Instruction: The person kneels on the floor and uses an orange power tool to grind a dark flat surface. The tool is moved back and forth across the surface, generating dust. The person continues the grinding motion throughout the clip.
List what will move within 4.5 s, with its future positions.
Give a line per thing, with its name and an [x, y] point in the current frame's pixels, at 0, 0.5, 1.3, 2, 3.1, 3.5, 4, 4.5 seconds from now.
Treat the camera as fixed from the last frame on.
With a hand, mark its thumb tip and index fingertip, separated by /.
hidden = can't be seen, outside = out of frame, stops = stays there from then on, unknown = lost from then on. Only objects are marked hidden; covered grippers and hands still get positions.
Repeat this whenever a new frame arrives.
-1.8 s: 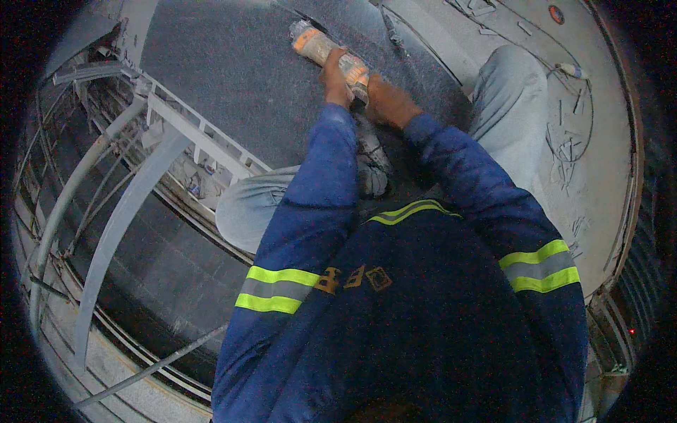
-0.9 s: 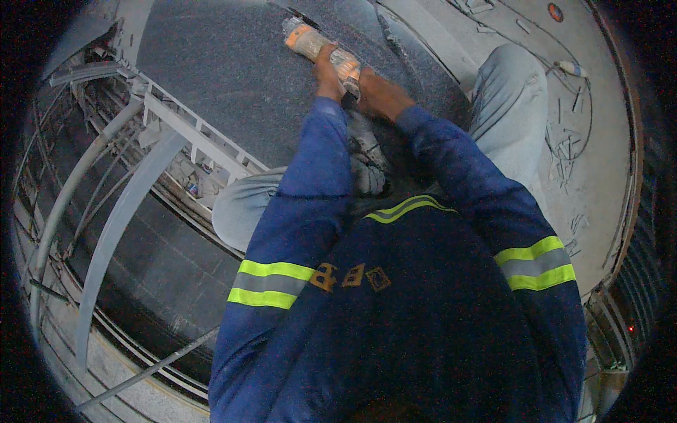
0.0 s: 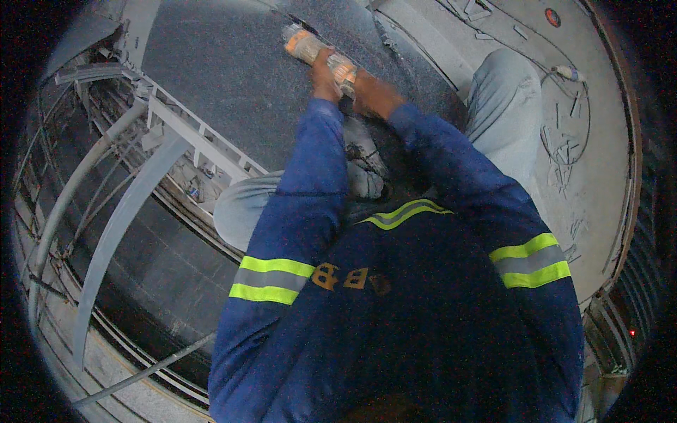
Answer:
left hand: [330, 48]/[335, 50] [340, 56]/[345, 59] [337, 55]/[343, 57] [338, 59]/[344, 59] [331, 48]/[336, 50] [344, 59]/[348, 61] [339, 57]/[344, 58] [332, 50]/[339, 52]
right hand: [357, 105]/[361, 84] [370, 111]/[374, 93] [364, 112]/[371, 94] [365, 113]/[372, 93] [360, 99]/[365, 81] [373, 108]/[377, 95] [369, 113]/[376, 94] [360, 102]/[360, 87]

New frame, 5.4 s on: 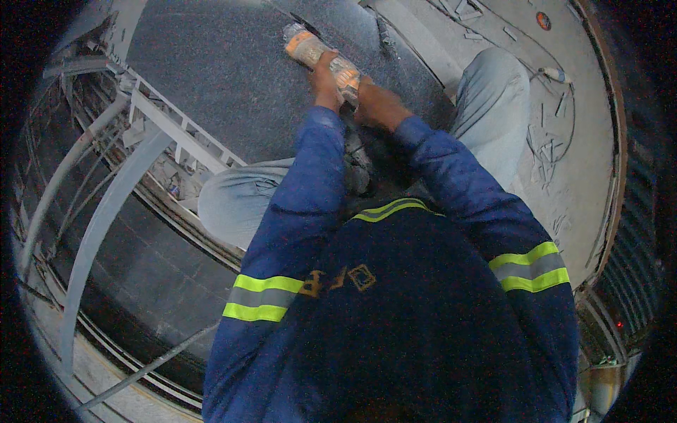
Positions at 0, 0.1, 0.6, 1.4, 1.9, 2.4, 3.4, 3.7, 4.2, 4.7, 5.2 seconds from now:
right hand: [357, 109]/[365, 89] [360, 110]/[366, 89] [361, 110]/[366, 89] [348, 99]/[356, 83] [358, 110]/[365, 88] [354, 107]/[362, 87] [347, 98]/[355, 79] [359, 112]/[367, 91] [350, 101]/[356, 80] [350, 104]/[356, 83] [363, 110]/[371, 93]

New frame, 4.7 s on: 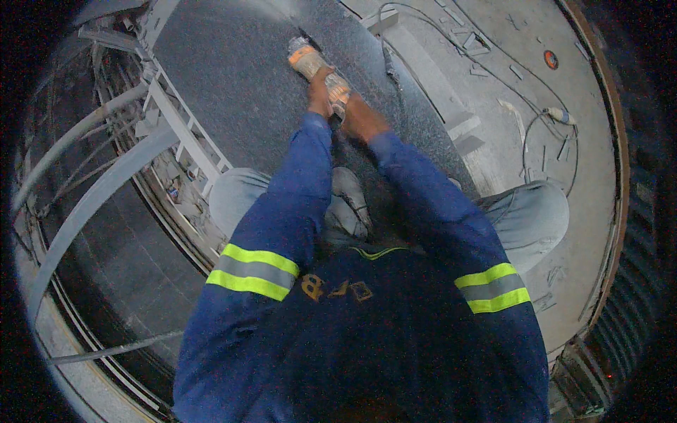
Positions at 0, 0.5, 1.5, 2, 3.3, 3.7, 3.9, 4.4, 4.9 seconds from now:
orange angle grinder: [319, 74] [326, 82] [318, 75] [327, 82] [336, 79] [340, 75] [350, 83] [337, 76] [242, 74]
black power cord: [414, 10] [414, 10] [414, 10] [414, 10] [414, 10] [414, 10] [414, 10] [414, 10] [411, 42]
left hand: [329, 69]/[336, 73] [337, 76]/[340, 80] [328, 70]/[332, 73] [339, 78]/[342, 79] [346, 77]/[352, 79] [352, 72]/[354, 75] [362, 81]/[364, 85] [350, 74]/[350, 74] [227, 61]/[245, 51]
right hand: [344, 126]/[353, 106] [356, 133]/[367, 117] [346, 123]/[356, 105] [356, 136]/[365, 117] [366, 127]/[367, 109] [366, 121]/[378, 104] [378, 135]/[386, 116] [367, 126]/[375, 105] [389, 38]/[382, 44]

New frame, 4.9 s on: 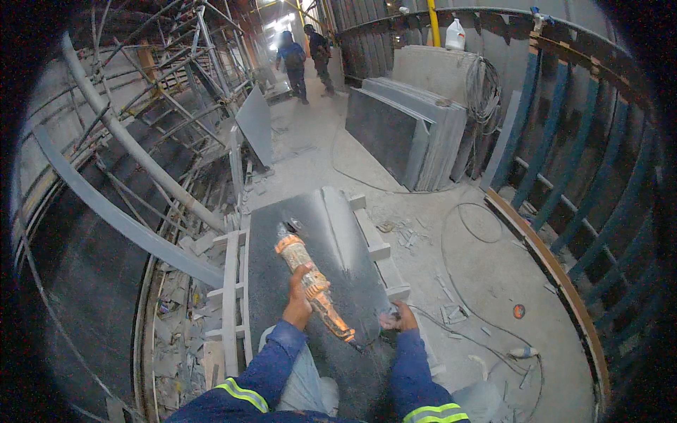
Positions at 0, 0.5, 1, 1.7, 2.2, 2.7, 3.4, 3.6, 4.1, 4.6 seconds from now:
orange angle grinder: [308, 279] [311, 279] [311, 284] [304, 285] [310, 288] [310, 286] [311, 276] [295, 263] [325, 308] [341, 317]
black power cord: [407, 308] [468, 320] [442, 357] [463, 328] [429, 359] stops
left hand: [307, 268]/[316, 269] [304, 268]/[314, 268] [299, 268]/[312, 269] [293, 269]/[306, 273] [302, 270]/[316, 274] [300, 269]/[315, 274] [309, 262]/[316, 263] [300, 258]/[306, 259] [332, 309]/[334, 309] [347, 320]/[348, 321]
right hand: [393, 301]/[388, 305] [491, 312]/[497, 306] [446, 353]/[440, 353] [467, 336]/[479, 335] [459, 348]/[472, 344] [456, 347]/[469, 343] [349, 299]/[371, 288] [304, 318]/[324, 298] [330, 346]/[345, 337] [337, 354]/[352, 347]

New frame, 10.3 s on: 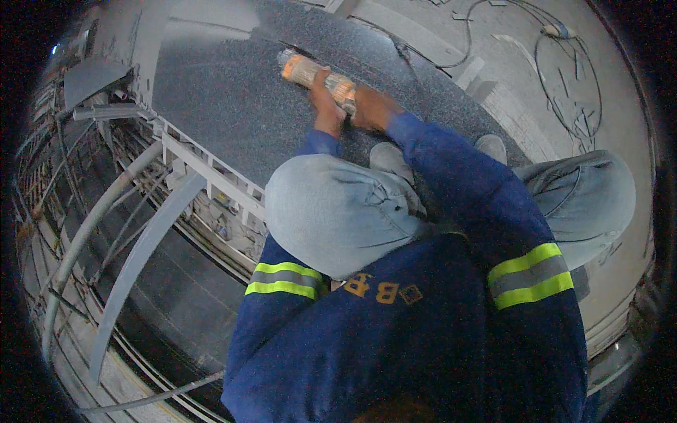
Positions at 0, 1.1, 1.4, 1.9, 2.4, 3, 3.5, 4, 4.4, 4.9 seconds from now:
left hand: [327, 70]/[332, 70] [327, 67]/[331, 68] [333, 74]/[338, 74] [335, 78]/[339, 78] [335, 78]/[340, 79] [327, 70]/[332, 70] [337, 78]/[342, 79] [329, 71]/[333, 72] [340, 77]/[342, 76] [322, 70]/[327, 70]
right hand: [358, 121]/[361, 98] [357, 120]/[362, 98] [365, 128]/[370, 104] [366, 131]/[370, 108] [368, 130]/[373, 111] [357, 118]/[360, 97] [367, 128]/[375, 107] [358, 117]/[363, 96] [370, 128]/[376, 105] [362, 121]/[366, 101]

